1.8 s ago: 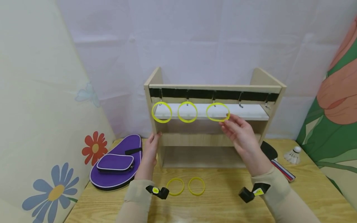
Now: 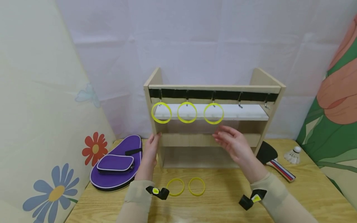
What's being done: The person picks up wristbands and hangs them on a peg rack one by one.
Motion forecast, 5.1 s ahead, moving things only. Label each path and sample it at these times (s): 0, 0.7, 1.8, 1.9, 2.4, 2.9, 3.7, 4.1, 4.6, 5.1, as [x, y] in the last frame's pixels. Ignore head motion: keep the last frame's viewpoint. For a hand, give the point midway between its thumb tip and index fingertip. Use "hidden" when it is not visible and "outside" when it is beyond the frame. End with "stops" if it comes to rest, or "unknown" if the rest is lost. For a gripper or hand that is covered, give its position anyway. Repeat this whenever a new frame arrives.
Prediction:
yellow wristband: [197, 186] [197, 186] [197, 186] [197, 186] [197, 186] [197, 186] [197, 186] [197, 186] [199, 184] [204, 175]
right hand: [206, 130] [199, 149] [192, 176] [192, 177] [193, 180] [193, 180] [191, 181] [192, 182] [194, 180] [200, 172]

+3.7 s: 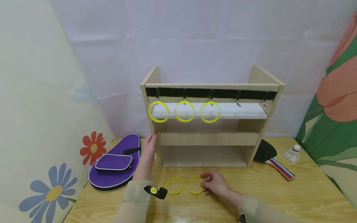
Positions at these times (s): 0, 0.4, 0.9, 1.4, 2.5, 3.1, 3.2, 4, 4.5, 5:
yellow wristband: [195, 185] [195, 185] [197, 184] [202, 174] [220, 154] [229, 139] [231, 136] [241, 112] [239, 112] [237, 113]
right hand: [190, 180] [190, 181] [193, 179] [198, 171] [216, 152] [225, 138] [226, 135] [236, 112] [234, 114] [231, 115]

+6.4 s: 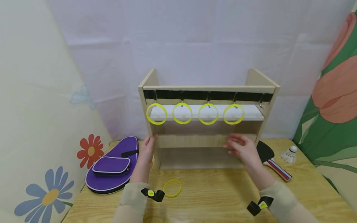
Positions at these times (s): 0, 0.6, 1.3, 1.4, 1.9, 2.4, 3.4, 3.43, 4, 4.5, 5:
yellow wristband: [172, 188] [172, 188] [172, 188] [172, 188] [172, 188] [172, 188] [172, 189] [172, 189] [172, 188] [176, 187] [188, 172]
right hand: [217, 137] [195, 155] [180, 168] [179, 169] [174, 174] [172, 177] [168, 182] [168, 182] [169, 183] [173, 181] [186, 168]

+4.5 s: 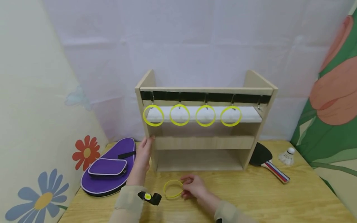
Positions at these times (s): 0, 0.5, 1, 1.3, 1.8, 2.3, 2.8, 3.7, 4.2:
yellow wristband: [173, 189] [185, 175] [201, 159] [210, 150] [230, 132] [252, 118] [263, 112] [258, 117] [257, 117]
right hand: [171, 183] [183, 169] [199, 154] [208, 145] [229, 129] [251, 116] [260, 113] [252, 121] [249, 120]

